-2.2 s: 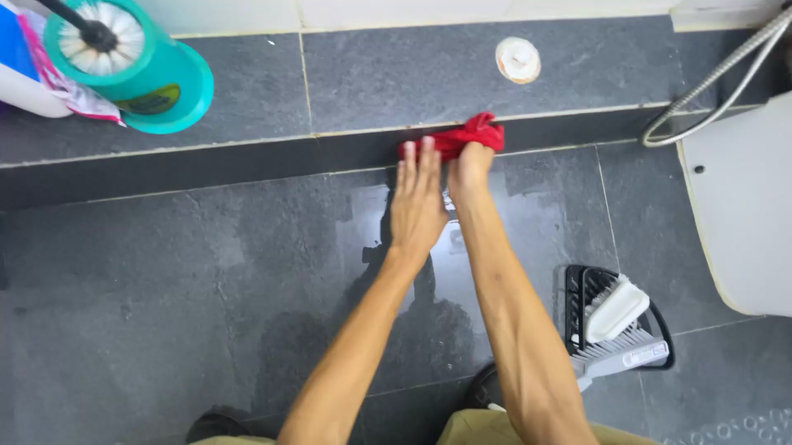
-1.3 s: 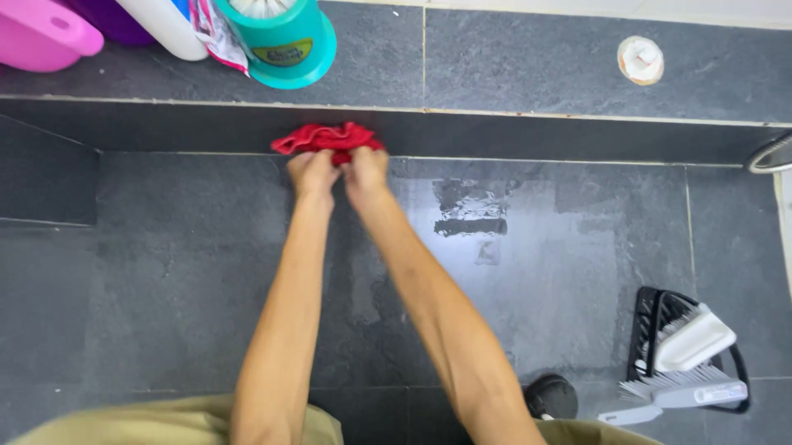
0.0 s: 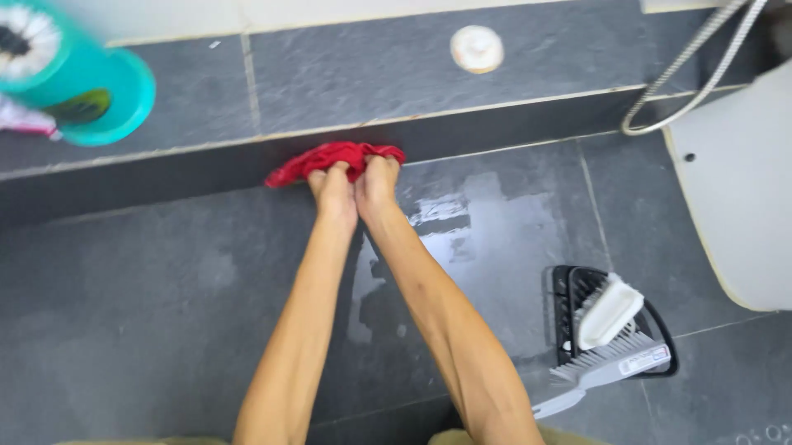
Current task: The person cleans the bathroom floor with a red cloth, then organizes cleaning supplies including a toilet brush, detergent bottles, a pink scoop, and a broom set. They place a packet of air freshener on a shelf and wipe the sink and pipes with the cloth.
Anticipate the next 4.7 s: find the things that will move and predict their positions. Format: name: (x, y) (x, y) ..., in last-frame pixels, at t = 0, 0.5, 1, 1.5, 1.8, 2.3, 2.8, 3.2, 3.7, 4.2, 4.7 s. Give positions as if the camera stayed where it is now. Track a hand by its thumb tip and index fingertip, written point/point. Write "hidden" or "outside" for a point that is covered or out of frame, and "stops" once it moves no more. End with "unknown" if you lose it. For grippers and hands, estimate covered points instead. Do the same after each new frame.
red cloth: (334, 159) (512, 134) (428, 144) (318, 118) (325, 16) outside outside outside outside stops
left hand: (348, 160)/(345, 150) (542, 136)/(543, 144) (432, 145)/(437, 146) (301, 120)/(308, 131) (300, 15)/(313, 10) outside/(777, 33) outside outside (583, 270)/(584, 261) (317, 161)/(313, 148) outside
right hand: (364, 156)/(366, 141) (561, 126)/(573, 108) (470, 135)/(468, 121) (324, 130)/(328, 133) (332, 2)/(350, 21) outside outside outside (759, 338)/(761, 324) (513, 131)/(527, 103) outside

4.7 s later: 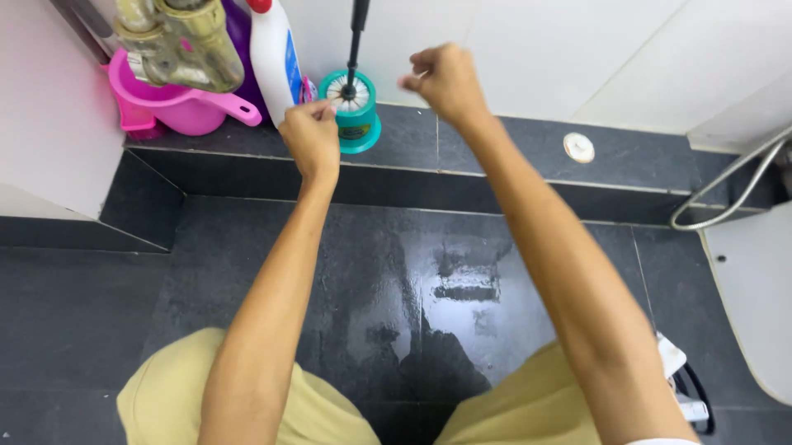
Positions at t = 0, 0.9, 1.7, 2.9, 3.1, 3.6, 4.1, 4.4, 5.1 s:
toilet brush in teal holder: (350, 111) (345, 115) (494, 129) (618, 141) (636, 140) (656, 128) (672, 120) (661, 123) (709, 134)
left hand: (335, 107)/(327, 99) (323, 113)/(314, 101) (481, 128)/(473, 112) (625, 135)/(619, 120) (648, 133)/(643, 118) (678, 114)/(671, 102) (704, 103)/(696, 91) (693, 104)/(687, 94) (580, 76)/(564, 59)
right hand: (401, 82)/(415, 58) (349, 132)/(362, 103) (503, 148)/(519, 122) (639, 159)/(661, 136) (660, 157)/(683, 134) (688, 140)/(711, 120) (709, 130)/(737, 108) (698, 133)/(724, 114) (640, 102)/(661, 90)

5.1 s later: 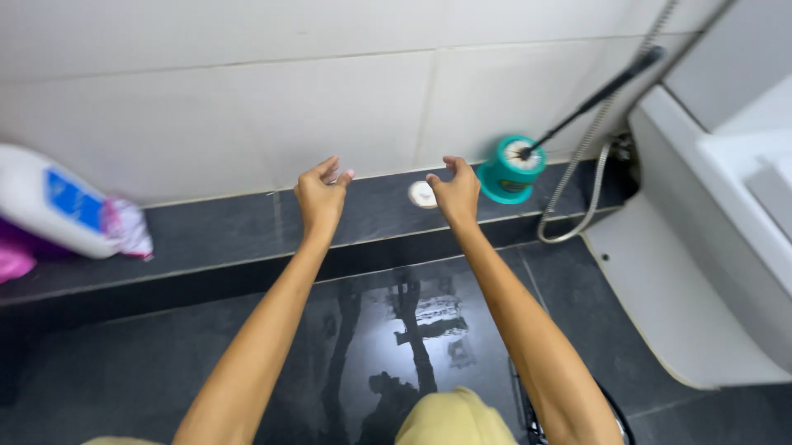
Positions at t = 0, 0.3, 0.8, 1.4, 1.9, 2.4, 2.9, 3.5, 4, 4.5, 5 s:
white bottle with red cap: (56, 204) (56, 204) (56, 204) (41, 207) (220, 134) (474, 132) (498, 139) (522, 164) stops
purple bottle with orange cap: (27, 242) (27, 242) (27, 242) (27, 242) (27, 242) (27, 242) (27, 242) (27, 242) (27, 242) (65, 255) (53, 212)
left hand: (351, 174)/(335, 160) (221, 193)/(210, 186) (64, 240)/(12, 232) (60, 235)/(9, 233) (233, 180)/(183, 137) (474, 166)/(466, 133) (505, 170)/(493, 141) (462, 169)/(433, 143) (228, 203)/(207, 173) (74, 259)/(22, 229) (123, 235)/(61, 215)
right hand: (429, 177)/(447, 160) (308, 191)/(325, 171) (77, 226)/(91, 179) (26, 237)/(28, 181) (189, 163)/(199, 120) (460, 142)/(475, 123) (493, 150)/(510, 127) (518, 149)/(547, 135) (275, 191)/(282, 164) (47, 222)/(42, 177) (65, 229)/(77, 170)

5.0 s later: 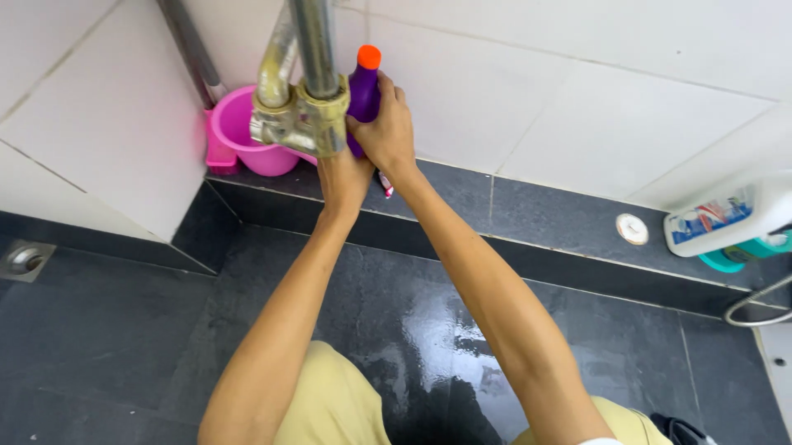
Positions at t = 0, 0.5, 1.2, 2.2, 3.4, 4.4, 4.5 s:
purple bottle with orange cap: (363, 99) (560, 108) (706, 144) (681, 168) (647, 168) stops
pink water scoop: (254, 132) (254, 132) (254, 132) (254, 132) (232, 128) (407, 112) (437, 112)
left hand: (381, 141)/(352, 103) (576, 147)/(548, 83) (714, 174)/(713, 114) (653, 197)/(639, 138) (296, 156)/(304, 153) (508, 167)/(513, 175) (541, 177)/(546, 184)
right hand: (347, 117)/(379, 67) (551, 119)/(611, 76) (709, 146)/(769, 124) (670, 180)/(769, 160) (309, 153)/(303, 168) (516, 169)/(498, 171) (550, 180)/(529, 181)

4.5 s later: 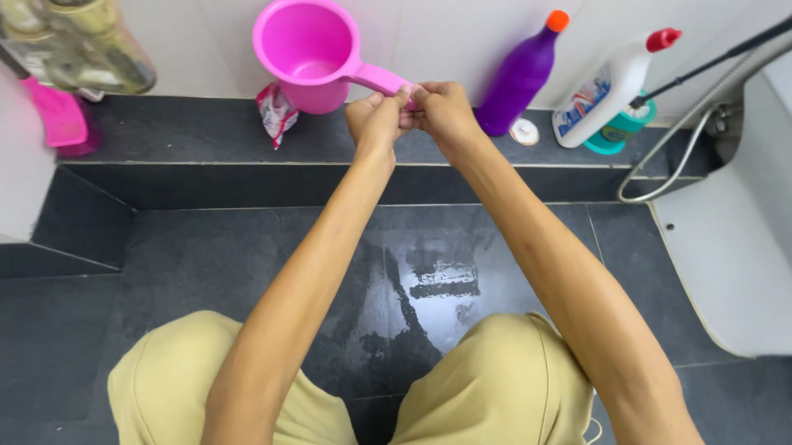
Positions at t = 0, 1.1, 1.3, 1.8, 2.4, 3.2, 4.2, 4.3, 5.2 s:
pink water scoop: (309, 53) (408, 93) (396, 98) (386, 101) (385, 97) (377, 87) stops
pink and white packet: (276, 112) (276, 112) (276, 112) (276, 112) (276, 112) (262, 100) (503, 11) (582, 34) outside
left hand: (405, 85)/(411, 91) (376, 89)/(367, 90) (369, 103)/(361, 96) (366, 108)/(359, 102) (352, 95)/(333, 91) (244, 108)/(233, 96) (503, 36)/(501, 16) (576, 58)/(577, 38) outside
right hand: (414, 86)/(399, 94) (515, 98)/(499, 101) (505, 87)/(506, 102) (484, 84)/(492, 88) (494, 69)/(506, 70) (274, 110)/(286, 105) (502, 47)/(505, 18) (576, 66)/(580, 40) outside

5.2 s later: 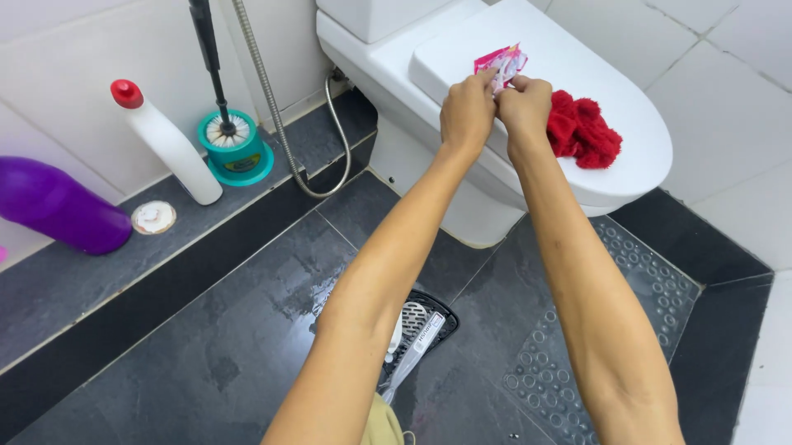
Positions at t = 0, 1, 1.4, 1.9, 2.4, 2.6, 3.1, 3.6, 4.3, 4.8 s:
left hand: (490, 85)/(492, 71) outside outside outside outside outside outside outside outside outside
right hand: (498, 91)/(495, 83) outside outside outside outside outside outside outside outside outside

